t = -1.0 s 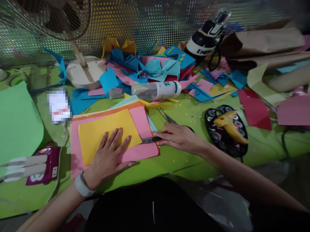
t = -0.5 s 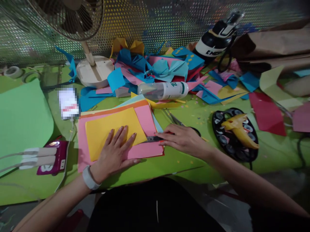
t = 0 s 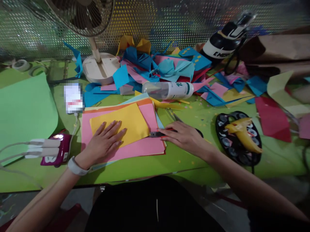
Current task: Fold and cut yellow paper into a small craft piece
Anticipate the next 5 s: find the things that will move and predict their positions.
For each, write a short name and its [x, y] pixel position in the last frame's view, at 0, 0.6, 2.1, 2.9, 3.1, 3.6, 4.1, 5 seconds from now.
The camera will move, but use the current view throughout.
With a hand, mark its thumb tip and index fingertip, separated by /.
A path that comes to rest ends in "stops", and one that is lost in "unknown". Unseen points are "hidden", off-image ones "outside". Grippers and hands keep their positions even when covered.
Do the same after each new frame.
red and black utility knife: [170, 135] [164, 137] [156, 138] [151, 142] [145, 142] [143, 145] [138, 147] [135, 154]
left hand: [118, 141]/[128, 130] [119, 142]/[127, 130] [115, 142]/[119, 128] stops
right hand: [163, 139]/[158, 131] [158, 142]/[154, 135] [151, 143]/[148, 137] [145, 146]/[143, 140] [143, 148]/[140, 142] [138, 150]/[136, 143] [133, 152]/[131, 146] [136, 157]/[131, 152]

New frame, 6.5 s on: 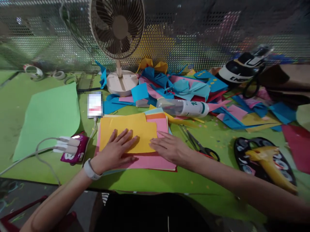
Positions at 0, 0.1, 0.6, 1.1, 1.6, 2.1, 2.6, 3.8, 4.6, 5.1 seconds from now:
left hand: [136, 159]/[139, 139] [136, 162]/[140, 144] [128, 148]/[127, 151] [124, 144]/[120, 150] [124, 145]/[119, 150] [124, 144]/[119, 149] [124, 145]/[119, 149] [124, 145]/[119, 150] [122, 146]/[130, 136] [126, 153]/[144, 147]
right hand: [158, 149]/[149, 147] [159, 154]/[150, 153] [152, 145]/[152, 145] [141, 168]/[137, 145] [141, 168]/[137, 145] [141, 166]/[137, 144] [141, 168]/[138, 145] [142, 171]/[140, 147] [141, 170]/[139, 148] [145, 172]/[145, 147]

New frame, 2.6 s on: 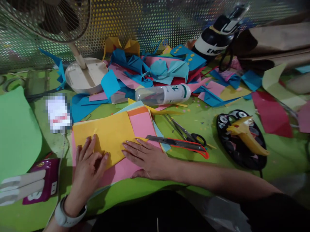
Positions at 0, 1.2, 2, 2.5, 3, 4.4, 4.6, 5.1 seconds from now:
yellow paper sheet: [107, 142] [108, 142] [107, 144] [108, 146] [107, 146] [120, 144] [119, 144] [117, 148]
yellow paper sheet: [103, 122] [103, 122] [103, 122] [103, 122] [103, 122] [103, 122] [96, 127] [96, 132]
left hand: [107, 157]/[102, 164] [107, 157]/[102, 165] [105, 159]/[111, 146] [112, 165]/[130, 154] [96, 172]/[118, 163] [108, 160]/[101, 141] [108, 159]/[97, 135] [105, 160]/[84, 131]
right hand: [131, 179]/[123, 153] [132, 183]/[125, 155] [131, 182]/[125, 155] [136, 181]/[131, 153] [142, 178]/[136, 152] [124, 143]/[125, 129] [115, 141]/[114, 121] [116, 141]/[118, 132]

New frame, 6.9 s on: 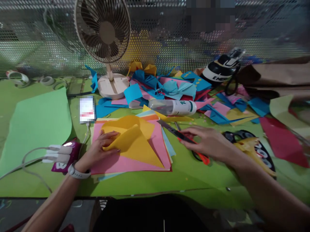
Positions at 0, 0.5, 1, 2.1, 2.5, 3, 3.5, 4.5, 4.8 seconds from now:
yellow paper sheet: [134, 143] [134, 145] [131, 146] [137, 143] [135, 142] [137, 140] [137, 139] [136, 137] [137, 136]
red and black utility knife: [185, 139] [141, 120] stops
left hand: [120, 151]/[119, 146] [119, 152]/[118, 149] [113, 150]/[118, 145] [124, 152]/[123, 153] [125, 147]/[117, 151] [127, 154]/[131, 143] [142, 178]/[145, 150] [142, 180]/[144, 152] [142, 180]/[142, 153]
right hand: [179, 140]/[176, 136] [143, 123]/[137, 116] [150, 135]/[144, 138] [150, 150]/[157, 154] [150, 148]/[156, 151] [150, 149]/[156, 150] [152, 146]/[156, 150] [147, 161]/[144, 144] [141, 188]/[138, 150]

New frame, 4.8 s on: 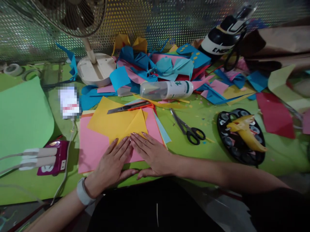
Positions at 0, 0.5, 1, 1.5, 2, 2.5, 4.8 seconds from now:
yellow paper sheet: [128, 127] [128, 132] [127, 131] [130, 128] [126, 133] [128, 129] [136, 133]
yellow paper sheet: [104, 115] [104, 115] [104, 115] [104, 115] [104, 115] [104, 115] [127, 124]
red and black utility knife: [131, 106] [131, 106] [131, 106] [131, 106] [131, 106] [131, 106] [171, 127]
left hand: [137, 172]/[135, 145] [128, 179]/[128, 148] [137, 149]/[132, 151] [147, 151]/[133, 154] [109, 150]/[99, 158] [137, 170]/[137, 145] [135, 145]/[137, 133]
right hand: [136, 179]/[130, 142] [149, 179]/[142, 142] [150, 178]/[145, 142] [150, 177]/[144, 142] [150, 176]/[142, 141] [141, 142]/[143, 139] [170, 130]/[163, 121]

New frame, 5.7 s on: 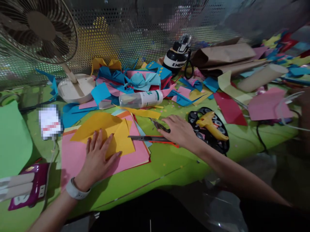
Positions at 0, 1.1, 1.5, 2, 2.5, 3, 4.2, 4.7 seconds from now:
red and black utility knife: [155, 139] [155, 139] [154, 139] [155, 142] [156, 148] [154, 151] [148, 156] [142, 156]
clear plastic bottle with white label: [141, 99] [94, 110] [98, 110] stops
left hand: [118, 153]/[112, 136] [120, 155]/[115, 138] [121, 157]/[123, 147] [122, 158]/[127, 144] [128, 169]/[130, 147] [129, 172]/[130, 146] [107, 155]/[112, 151] [106, 154]/[112, 149]
right hand: [159, 129]/[161, 124] [113, 121]/[108, 111] [157, 144]/[158, 139] [154, 145]/[148, 140] [156, 151]/[147, 147] [155, 154]/[147, 149] [147, 159]/[140, 154] [141, 161]/[136, 158]

